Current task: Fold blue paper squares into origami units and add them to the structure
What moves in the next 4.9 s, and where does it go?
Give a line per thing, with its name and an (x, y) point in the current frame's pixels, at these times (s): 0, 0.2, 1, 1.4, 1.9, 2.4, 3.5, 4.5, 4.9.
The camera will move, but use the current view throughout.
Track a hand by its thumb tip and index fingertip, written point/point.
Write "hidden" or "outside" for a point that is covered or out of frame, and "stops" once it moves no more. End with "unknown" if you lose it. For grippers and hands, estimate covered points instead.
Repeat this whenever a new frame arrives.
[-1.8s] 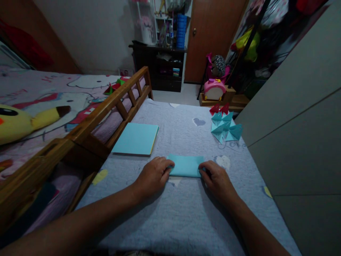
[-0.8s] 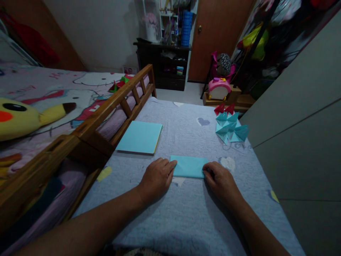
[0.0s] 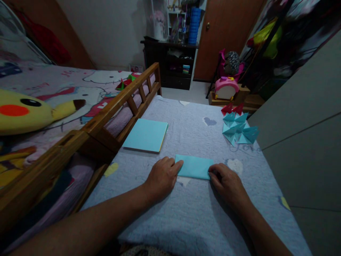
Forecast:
left hand: (175, 169)/(182, 164) (177, 169)/(183, 165) (182, 175)/(185, 167) (181, 174)/(185, 166) (182, 174)/(185, 165) (182, 173)/(184, 165) (178, 174)/(184, 166) stops

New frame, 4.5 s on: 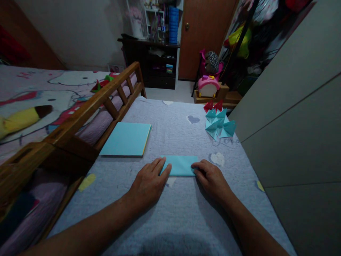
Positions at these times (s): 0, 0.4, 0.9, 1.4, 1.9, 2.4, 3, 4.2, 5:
left hand: (162, 175)/(170, 166) (162, 175)/(170, 166) (162, 175)/(170, 166) (162, 175)/(170, 166) (170, 189)/(176, 170) (171, 193)/(175, 170) (164, 201)/(173, 174) (159, 181)/(162, 181) (159, 183)/(161, 182)
right hand: (196, 170)/(190, 169) (195, 171)/(189, 171) (196, 170)/(191, 167) (197, 169)/(191, 166) (195, 170)/(191, 170) (192, 179)/(178, 167) (191, 181)/(174, 166) (186, 183)/(169, 173) (212, 184)/(193, 173)

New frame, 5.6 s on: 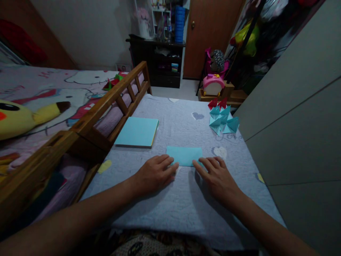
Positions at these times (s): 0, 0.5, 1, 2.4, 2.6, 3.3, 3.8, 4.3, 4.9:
light blue paper sheet: (184, 156) (184, 156) (184, 157) (185, 161) (184, 162) (189, 162) (187, 155) (186, 152) (187, 152)
left hand: (173, 175)/(177, 168) (171, 176)/(171, 169) (164, 172)/(163, 170) (178, 160)/(180, 162) (178, 158)/(180, 160) (175, 164)/(181, 164) (176, 161)/(176, 164) (172, 156)/(173, 141) (183, 167)/(188, 160)
right hand: (205, 172)/(193, 163) (198, 176)/(187, 167) (219, 173)/(206, 168) (212, 154)/(213, 134) (207, 157)/(207, 137) (204, 164)/(194, 166) (203, 163)/(196, 165) (201, 155)/(202, 144) (199, 155)/(196, 153)

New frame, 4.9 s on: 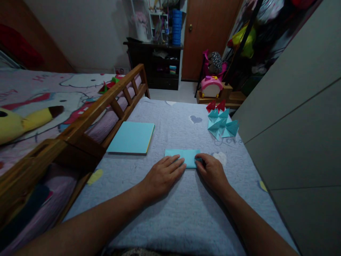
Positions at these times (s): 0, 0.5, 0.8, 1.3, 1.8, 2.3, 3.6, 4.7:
left hand: (180, 175)/(186, 167) (180, 185)/(185, 165) (174, 171)/(178, 160) (170, 169)/(178, 160) (169, 169)/(177, 160) (170, 168)/(177, 159) (167, 171)/(179, 161) (167, 170)/(178, 161)

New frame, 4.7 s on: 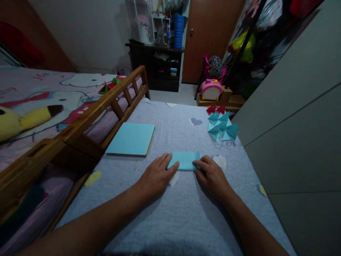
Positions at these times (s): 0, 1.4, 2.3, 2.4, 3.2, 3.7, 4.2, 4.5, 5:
left hand: (167, 172)/(178, 164) (177, 188)/(182, 167) (177, 191)/(182, 166) (177, 191)/(181, 166) (177, 191)/(179, 168) (174, 194)/(175, 170) (167, 190)/(166, 172) (169, 186)/(172, 170) (168, 185)/(169, 172)
right hand: (196, 169)/(191, 164) (196, 169)/(192, 164) (184, 183)/(183, 165) (184, 183)/(183, 165) (182, 183)/(183, 165) (181, 183)/(183, 166) (178, 187)/(176, 167) (174, 191)/(172, 168) (182, 193)/(181, 171)

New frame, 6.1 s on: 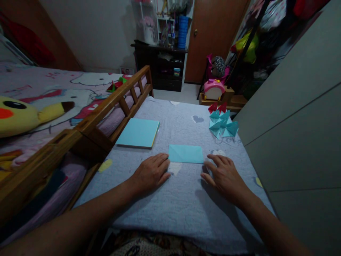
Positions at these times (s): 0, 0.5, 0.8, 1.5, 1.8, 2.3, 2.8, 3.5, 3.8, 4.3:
left hand: (169, 172)/(171, 163) (173, 177)/(175, 163) (169, 174)/(171, 164) (176, 162)/(178, 143) (176, 162)/(179, 145) (176, 155)/(181, 144) (177, 156)/(183, 157) (174, 157)/(178, 161) (174, 160)/(176, 160) (173, 157)/(175, 159)
right hand: (201, 173)/(202, 164) (188, 174)/(184, 163) (204, 176)/(199, 165) (201, 162)/(203, 143) (201, 159)/(204, 142) (206, 158)/(204, 160) (204, 166)/(200, 166) (196, 170)/(188, 161) (193, 170)/(186, 165) (193, 168)/(188, 166)

